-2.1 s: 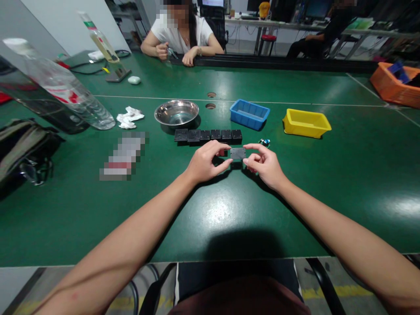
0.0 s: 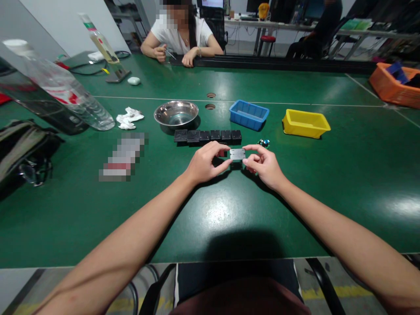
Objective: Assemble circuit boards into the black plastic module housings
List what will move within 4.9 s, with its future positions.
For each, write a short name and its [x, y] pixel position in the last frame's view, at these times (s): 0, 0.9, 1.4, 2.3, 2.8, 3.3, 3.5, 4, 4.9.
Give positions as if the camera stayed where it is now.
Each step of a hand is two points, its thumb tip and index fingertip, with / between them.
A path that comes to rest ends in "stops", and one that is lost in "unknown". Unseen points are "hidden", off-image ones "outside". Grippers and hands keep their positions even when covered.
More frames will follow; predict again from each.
flat black plastic housing cover: [237, 154] [237, 154] [237, 155] [235, 156] [238, 162] [239, 162] [239, 163] [237, 158] [238, 157]
left hand: [231, 161]/[230, 153] [230, 161]/[230, 153] [230, 161]/[230, 153] [228, 159]/[228, 155] [232, 161]/[228, 162] [237, 168]/[237, 155] [239, 170]/[235, 158] [236, 166]/[229, 155] [235, 165]/[232, 155]
right hand: [241, 161]/[242, 151] [241, 161]/[242, 151] [241, 162]/[242, 151] [241, 162]/[242, 153] [240, 159]/[242, 166] [241, 159]/[246, 169] [242, 158]/[246, 168] [241, 159]/[245, 165] [242, 157]/[245, 163]

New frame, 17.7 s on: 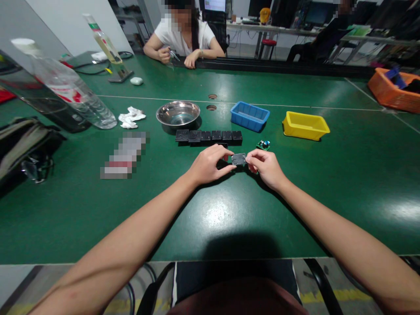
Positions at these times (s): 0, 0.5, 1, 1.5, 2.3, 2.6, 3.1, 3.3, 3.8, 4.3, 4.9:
left hand: [236, 167]/[233, 158] [236, 167]/[233, 158] [236, 167]/[233, 158] [236, 166]/[233, 158] [238, 156]/[235, 152] [240, 155]/[233, 157] [237, 153]/[232, 156] stops

